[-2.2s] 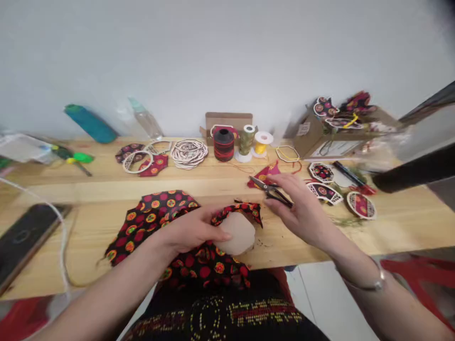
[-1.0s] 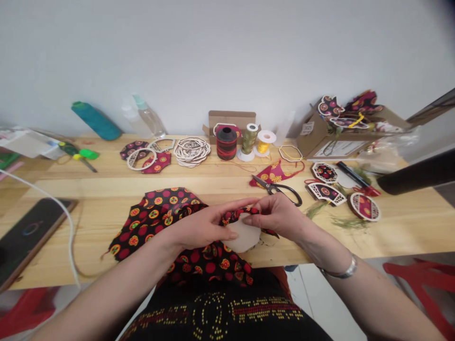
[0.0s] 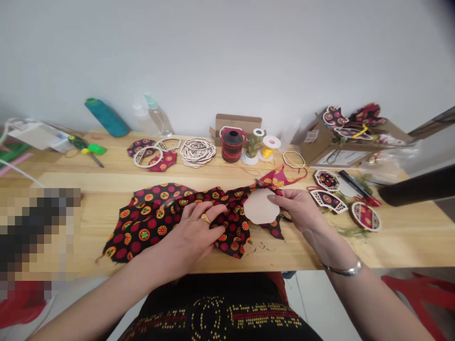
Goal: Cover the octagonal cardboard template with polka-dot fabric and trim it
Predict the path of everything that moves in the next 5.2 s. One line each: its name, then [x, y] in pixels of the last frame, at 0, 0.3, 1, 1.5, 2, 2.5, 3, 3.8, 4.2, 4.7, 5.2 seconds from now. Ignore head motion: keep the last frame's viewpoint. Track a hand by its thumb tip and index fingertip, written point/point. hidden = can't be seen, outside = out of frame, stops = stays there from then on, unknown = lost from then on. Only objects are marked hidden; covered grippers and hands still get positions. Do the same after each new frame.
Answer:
octagonal cardboard template: [262, 207] [262, 209] [258, 209] [261, 210] [262, 214] [256, 210] [254, 211] [254, 216] [253, 214] [252, 215] [247, 218]
black polka-dot fabric: [186, 216] [198, 202] [185, 201] [184, 200] [185, 198] [189, 196] stops
left hand: [210, 236]/[221, 236] [193, 202]/[199, 204] [249, 233]/[252, 228] [223, 213]/[228, 225] [223, 205]/[217, 218] [225, 205]/[231, 208] [234, 207]/[244, 203] [233, 205]/[250, 205] [232, 205]/[249, 202] [233, 206]/[250, 203] [245, 222]/[245, 200]
right hand: [266, 196]/[271, 201] [267, 199]/[274, 204] [265, 199]/[267, 202] [269, 201]/[271, 202] [270, 205]/[277, 210] [263, 202]/[265, 205] [263, 204]/[266, 208] [262, 210]/[262, 210] [261, 208]/[263, 211] [260, 209]/[262, 211] [259, 210]/[262, 218]

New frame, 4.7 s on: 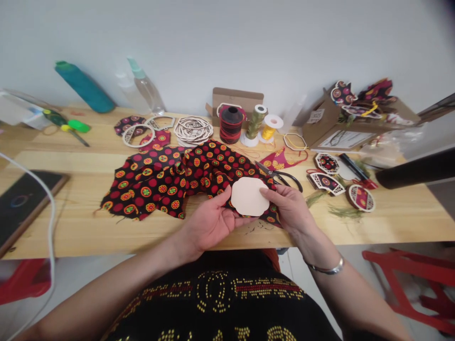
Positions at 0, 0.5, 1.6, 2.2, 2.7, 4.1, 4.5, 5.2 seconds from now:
octagonal cardboard template: [250, 196] [246, 199] [242, 200] [242, 201] [239, 199] [236, 202] stops
left hand: [231, 187]/[248, 185] [244, 202]/[244, 182] [243, 203]/[240, 185] [244, 200]/[241, 187] [243, 198]/[239, 182] [235, 202]/[239, 187] [236, 204]/[240, 193] [237, 201]/[240, 193]
right hand: [260, 190]/[261, 192] [258, 190]/[261, 198] [255, 192]/[259, 203] [254, 194]/[258, 203] [254, 193]/[255, 204] [237, 221]/[235, 192] [237, 220]/[236, 193] [236, 220]/[238, 196]

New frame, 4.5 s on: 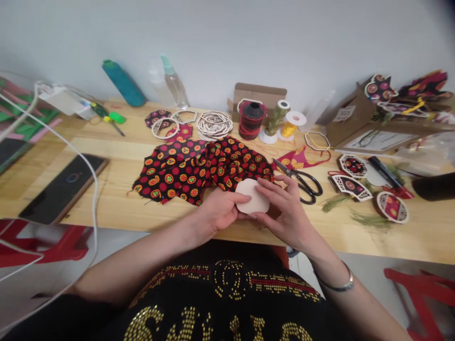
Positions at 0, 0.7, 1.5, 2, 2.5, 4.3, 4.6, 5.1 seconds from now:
octagonal cardboard template: [252, 196] [253, 198] [247, 198] [243, 195] [242, 192] [237, 186] [236, 188] [239, 195]
black scissors: [298, 179] [298, 179] [291, 175] [290, 178] [318, 199] hidden [290, 225] [280, 216]
red and gold drawstring pouch: [295, 159] [295, 159] [295, 159] [295, 159] [305, 163] [287, 148] stops
left hand: [253, 197]/[257, 187] [253, 194]/[256, 187] [249, 198]/[250, 190] [248, 193]/[243, 183] [245, 192]/[242, 179] [237, 187]/[238, 176] [236, 188]/[238, 176] [241, 194]/[242, 182]
right hand: [253, 213]/[253, 187] [251, 213]/[254, 190] [291, 181]/[291, 168] [307, 186]/[301, 180] [308, 211]/[306, 205] unknown

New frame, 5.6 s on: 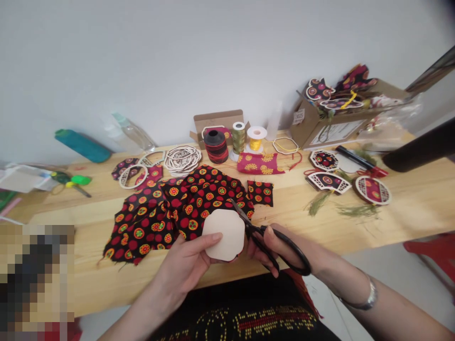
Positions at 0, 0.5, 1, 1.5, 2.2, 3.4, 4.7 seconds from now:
octagonal cardboard template: [223, 235] [224, 235] [225, 236] [224, 238] [226, 244] [227, 248] [228, 248]
black scissors: [267, 237] [270, 240] [272, 242] [273, 240] [280, 241] [279, 243] [277, 241]
left hand: [226, 233]/[225, 224] [226, 233]/[222, 220] [226, 233]/[221, 214] [225, 236]/[221, 212] [227, 242]/[223, 210] [227, 245]/[224, 225] [228, 246]/[227, 229]
right hand: [264, 232]/[265, 263] [265, 238]/[268, 261] [267, 241]/[264, 261] [271, 245]/[267, 261] [272, 256]/[286, 257] [275, 248]/[276, 257] [266, 253]/[287, 252]

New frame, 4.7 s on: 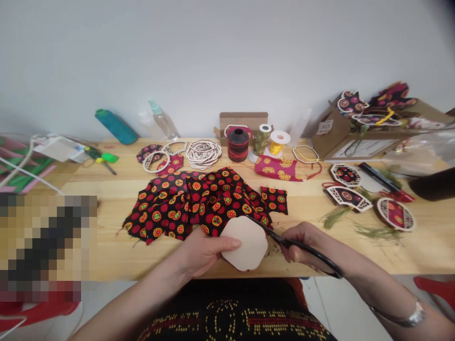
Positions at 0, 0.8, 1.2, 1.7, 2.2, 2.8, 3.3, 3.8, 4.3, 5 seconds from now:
octagonal cardboard template: [244, 243] [244, 246] [244, 248] [243, 250] [242, 251] [242, 255] [243, 255] [244, 256] stops
black scissors: [294, 245] [293, 244] [296, 241] [300, 235] [302, 232] [299, 232] [298, 232] stops
left hand: [245, 241]/[243, 225] [245, 246]/[243, 230] [245, 247]/[244, 230] [242, 250]/[244, 233] [241, 252]/[243, 234] [240, 257]/[244, 239] [240, 257]/[243, 240] [242, 257]/[245, 242] stops
right hand: [284, 254]/[302, 259] [288, 248]/[297, 260] [287, 252]/[304, 254] [287, 256]/[305, 253] [292, 253]/[308, 247] [291, 253]/[310, 246] [294, 256]/[308, 247] [294, 263]/[305, 248] [288, 258]/[303, 250] [292, 263]/[307, 244]

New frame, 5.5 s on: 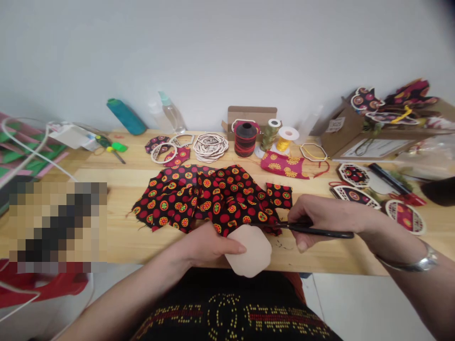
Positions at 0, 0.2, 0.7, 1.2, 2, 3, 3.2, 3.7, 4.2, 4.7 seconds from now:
octagonal cardboard template: [248, 250] [244, 245] [242, 244] [245, 245] [247, 253] [248, 236] [248, 234] [247, 237] [245, 235] [240, 237]
black scissors: [301, 227] [329, 222] [288, 192] stops
left hand: [246, 251]/[249, 234] [243, 246]/[247, 227] [241, 244]/[245, 228] [244, 245]/[250, 225] [243, 252]/[250, 232] [237, 220]/[240, 226] [235, 218]/[236, 221] [241, 230]/[235, 228] [247, 235]/[240, 221] [250, 235]/[244, 217]
right hand: [298, 257]/[311, 241] [312, 241]/[330, 232] [298, 197]/[298, 198] [256, 244]/[257, 249] [247, 238]/[254, 243] [252, 219]/[258, 221] [253, 218]/[259, 220] [251, 221]/[256, 224] [252, 220]/[256, 224] [247, 222]/[252, 226]

